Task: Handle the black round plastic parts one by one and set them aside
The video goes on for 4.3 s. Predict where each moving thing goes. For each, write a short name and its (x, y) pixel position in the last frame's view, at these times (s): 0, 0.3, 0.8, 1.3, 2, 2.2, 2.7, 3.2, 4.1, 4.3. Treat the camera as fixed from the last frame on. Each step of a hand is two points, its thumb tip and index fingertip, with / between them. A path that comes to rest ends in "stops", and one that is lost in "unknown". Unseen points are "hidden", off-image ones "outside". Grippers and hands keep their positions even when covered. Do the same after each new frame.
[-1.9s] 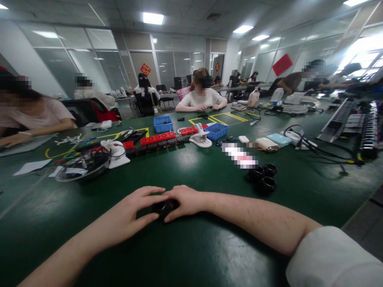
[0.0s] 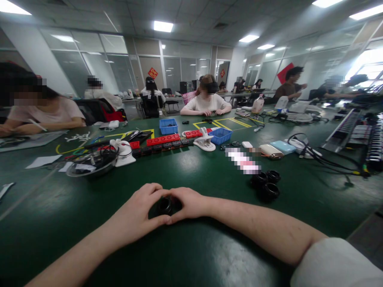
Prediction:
left hand: (167, 215)/(172, 196) (159, 211)/(174, 200) (170, 209)/(171, 198) (164, 210)/(179, 201) (163, 213)/(177, 202) (164, 213)/(178, 203) (170, 212)/(170, 195) (162, 211)/(176, 204) (162, 211)/(176, 202) (165, 211)/(174, 201)
right hand: (167, 226)/(163, 200) (171, 222)/(160, 204) (163, 224)/(169, 198) (172, 222)/(167, 207) (174, 222)/(166, 208) (172, 225)/(168, 208) (165, 230)/(162, 200) (172, 223)/(162, 207) (171, 223)/(162, 207) (168, 225)/(164, 207)

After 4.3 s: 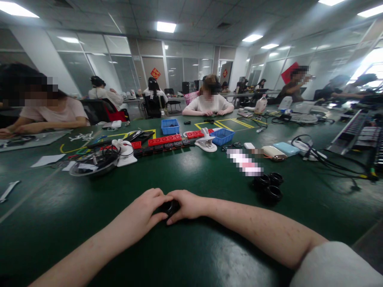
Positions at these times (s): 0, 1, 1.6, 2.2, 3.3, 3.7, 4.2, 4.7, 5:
left hand: (165, 212)/(174, 202) (164, 213)/(178, 206) (173, 211)/(169, 203) (165, 214)/(177, 205) (168, 214)/(175, 207) (169, 213)/(173, 198) (163, 212)/(174, 202) (168, 213)/(170, 198) (160, 214)/(176, 203)
right hand: (167, 227)/(164, 208) (171, 224)/(163, 211) (162, 235)/(160, 206) (170, 227)/(166, 209) (162, 229)/(165, 208) (160, 228)/(162, 201) (166, 224)/(165, 207) (163, 227)/(162, 203) (169, 224)/(160, 205)

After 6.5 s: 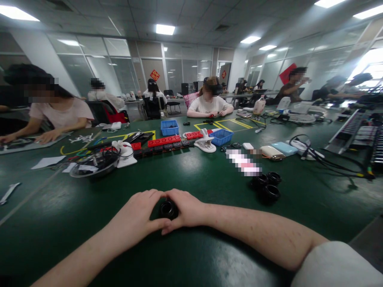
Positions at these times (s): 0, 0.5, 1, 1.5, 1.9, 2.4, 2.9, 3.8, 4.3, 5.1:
black round plastic housing: (167, 210) (165, 210) (161, 206) (161, 207) (158, 211) (158, 213) (170, 228) (293, 209) (289, 196) (289, 196)
black plastic ring: (169, 208) (169, 206) (177, 188) (181, 193) (182, 193) (184, 192) (184, 192) (184, 192) (184, 192) (189, 219)
left hand: (166, 219)/(165, 200) (170, 225)/(174, 201) (166, 213)/(170, 201) (165, 215)/(171, 201) (160, 227)/(164, 188) unknown
right hand: (162, 232)/(161, 199) (159, 227)/(161, 204) (170, 193)/(171, 185) (183, 199)/(178, 190) (163, 220)/(153, 201) (162, 219)/(155, 207) (172, 238)/(166, 224) (292, 213)/(287, 202) unknown

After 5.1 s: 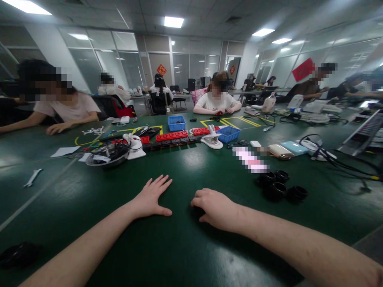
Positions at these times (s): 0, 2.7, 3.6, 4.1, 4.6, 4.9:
right hand: (203, 221)/(195, 209) (310, 186)/(314, 179) (318, 188)/(322, 181) (326, 189)/(329, 183) (233, 194)/(227, 185) (209, 177)/(201, 179)

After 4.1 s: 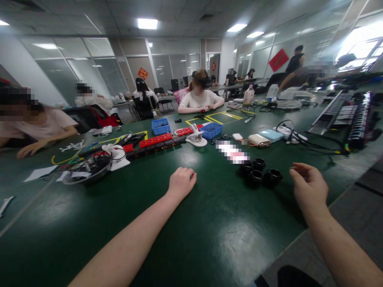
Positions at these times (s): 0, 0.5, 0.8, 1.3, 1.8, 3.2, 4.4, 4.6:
left hand: (193, 174)/(191, 178) (203, 187)/(203, 189) (197, 210)/(197, 206) (190, 215)/(191, 202) (173, 234)/(172, 191) (177, 219)/(172, 212) (173, 220)/(171, 213) (172, 220)/(171, 213)
right hand: (290, 169)/(293, 164) (204, 189)/(198, 182) (185, 177)/(179, 179) (174, 174)/(168, 184) (166, 202)/(169, 191) (164, 223)/(169, 206) stops

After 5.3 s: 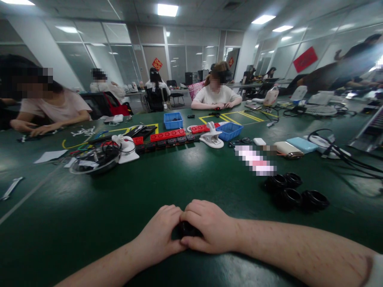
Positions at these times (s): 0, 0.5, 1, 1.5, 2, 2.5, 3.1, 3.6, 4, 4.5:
left hand: (189, 240)/(186, 230) (190, 241)/(188, 228) (187, 254)/(192, 231) (176, 237)/(178, 186) (184, 239)/(199, 233) (191, 240)/(188, 217) (188, 230)/(187, 225) (174, 242)/(195, 239) (192, 248)/(185, 221) (173, 243)/(193, 234)
right hand: (182, 245)/(181, 224) (182, 246)/(181, 223) (189, 250)/(178, 243) (199, 209)/(194, 206) (199, 245)/(186, 233) (186, 254)/(181, 222) (178, 244)/(184, 224) (188, 247)/(183, 229) (177, 250)/(181, 220) (182, 248)/(184, 223)

